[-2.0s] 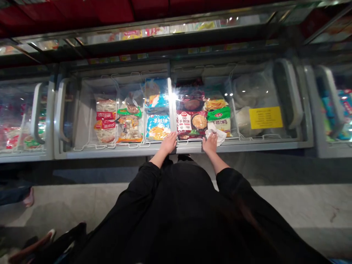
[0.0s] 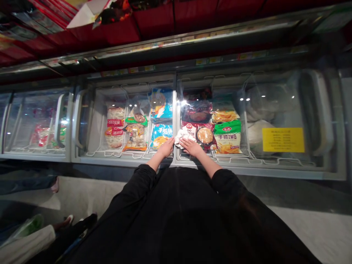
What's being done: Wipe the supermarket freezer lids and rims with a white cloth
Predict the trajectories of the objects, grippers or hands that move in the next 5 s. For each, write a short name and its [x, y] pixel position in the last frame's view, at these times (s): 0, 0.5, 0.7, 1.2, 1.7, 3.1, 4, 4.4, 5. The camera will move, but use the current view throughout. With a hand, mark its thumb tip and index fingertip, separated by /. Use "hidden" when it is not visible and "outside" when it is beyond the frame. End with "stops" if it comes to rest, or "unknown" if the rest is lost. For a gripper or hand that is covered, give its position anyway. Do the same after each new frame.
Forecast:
white cloth: [184, 137] [210, 117] [184, 122] [221, 108] [191, 107] [221, 100] [217, 138] [239, 121] [212, 152]
left hand: [171, 148]/[175, 139] [173, 142]/[178, 132] [173, 143]/[177, 132] [174, 130]/[177, 120] [173, 130]/[178, 117] [206, 125]/[207, 110] [204, 128]/[205, 117] [203, 153]/[208, 141] [198, 160]/[204, 150]
right hand: [184, 149]/[180, 142] [199, 125]/[204, 118] [181, 131]/[179, 124] [211, 113]/[215, 108] [189, 115]/[187, 110] [217, 108]/[216, 101] [222, 148]/[214, 143] [237, 134]/[232, 126] [210, 164]/[207, 156]

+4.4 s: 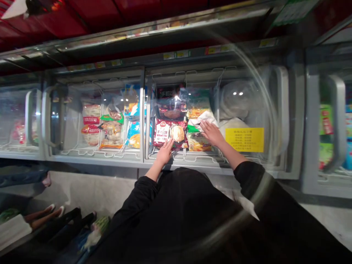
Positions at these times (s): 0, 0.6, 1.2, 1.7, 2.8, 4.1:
white cloth: [204, 120] [178, 151] [189, 151] [208, 153] [273, 162] [255, 128]
left hand: [168, 153]/[174, 141] [165, 159]/[171, 149] [163, 160]/[170, 150] [162, 161]/[169, 151] [205, 162]/[210, 150] [209, 159]/[213, 146]
right hand: [201, 134]/[199, 126] [175, 163]/[174, 155] [180, 159]/[185, 151] [200, 163]/[202, 154] [254, 164]/[260, 156] [245, 138]/[246, 128]

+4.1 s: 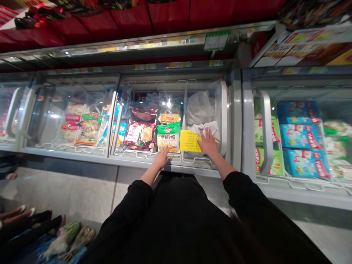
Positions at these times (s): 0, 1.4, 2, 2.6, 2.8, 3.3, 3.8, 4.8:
white cloth: [206, 132] [200, 115] [202, 121] [176, 107] [194, 100] [209, 122] [221, 88] [225, 134]
left hand: [166, 158]/[170, 146] [168, 140]/[173, 128] [175, 131]/[178, 121] [173, 133]/[177, 123] [172, 132]/[178, 122] [173, 132]/[178, 121] [175, 131]/[178, 118] [186, 133]/[194, 123]
right hand: [198, 140]/[200, 132] [195, 120]/[195, 114] [197, 128]/[196, 121] [173, 115]/[170, 111] [189, 109]/[188, 103] [212, 129]/[204, 121] [220, 97]/[225, 88] [229, 142]/[231, 130]

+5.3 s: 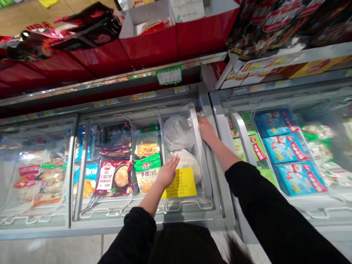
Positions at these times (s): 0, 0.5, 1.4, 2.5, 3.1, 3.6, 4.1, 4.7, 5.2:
white cloth: [195, 120] [206, 155] [176, 205] [237, 215] [258, 223] [279, 222] [267, 195] [269, 194] [256, 150]
left hand: [171, 172]/[181, 157] [173, 173]/[179, 159] [165, 224]/[168, 206] [233, 223]/[236, 208] [267, 238]/[270, 221] [280, 234]/[284, 220] [278, 208]/[271, 189] [283, 209]/[274, 187] [262, 161]/[259, 145]
right hand: [199, 126]/[193, 121] [209, 165]/[200, 155] [175, 214]/[177, 204] [278, 248]/[261, 232] [302, 234]/[288, 225] [304, 226]/[287, 218] [323, 212]/[306, 204] [310, 196]/[292, 181] [294, 169]/[281, 154]

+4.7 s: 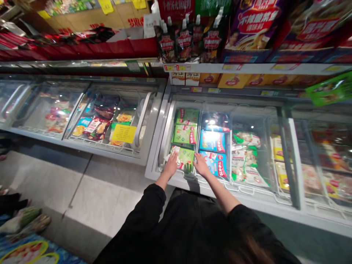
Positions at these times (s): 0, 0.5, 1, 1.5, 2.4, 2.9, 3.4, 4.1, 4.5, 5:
white cloth: [172, 155] [178, 128] [183, 115] [180, 146] [176, 171] [212, 178] [163, 171] [216, 172] [251, 189] [229, 184]
left hand: [175, 165]/[178, 153] [179, 135]/[182, 126] [185, 123]/[187, 115] [179, 156]/[186, 146] [181, 177]/[178, 163] [216, 189]/[216, 176] [167, 177]/[165, 167] [223, 181]/[216, 169] [257, 198]/[254, 185] [238, 186]/[229, 176]
right hand: [194, 162]/[193, 155] [195, 145]/[194, 136] [198, 145]/[194, 134] [200, 164]/[197, 152] [222, 198]/[213, 185] [237, 202]/[233, 187] [217, 183]/[214, 171] [271, 197]/[270, 183] [290, 208]/[283, 192] [301, 214]/[291, 196]

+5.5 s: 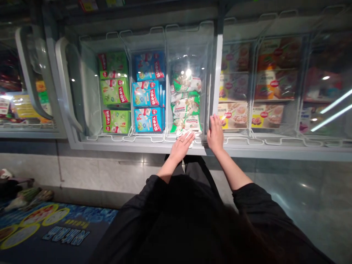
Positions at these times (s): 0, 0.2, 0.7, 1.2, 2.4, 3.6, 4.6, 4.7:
white cloth: [187, 137] [156, 135] [197, 129] [200, 104] [148, 82] [171, 77] [189, 43] [196, 43]
left hand: [185, 146]/[194, 136] [159, 142]/[159, 132] [190, 137]/[201, 130] [193, 115]/[202, 105] [151, 94]/[155, 82] [166, 84]/[173, 76] [194, 49]/[198, 38] [202, 48]/[205, 37]
right hand: [210, 130]/[210, 116] [205, 119]/[206, 106] [216, 119]/[224, 106] [215, 120]/[220, 106] [189, 109]/[187, 96] [197, 87]/[202, 71] [208, 83]/[214, 62] [208, 84]/[214, 63]

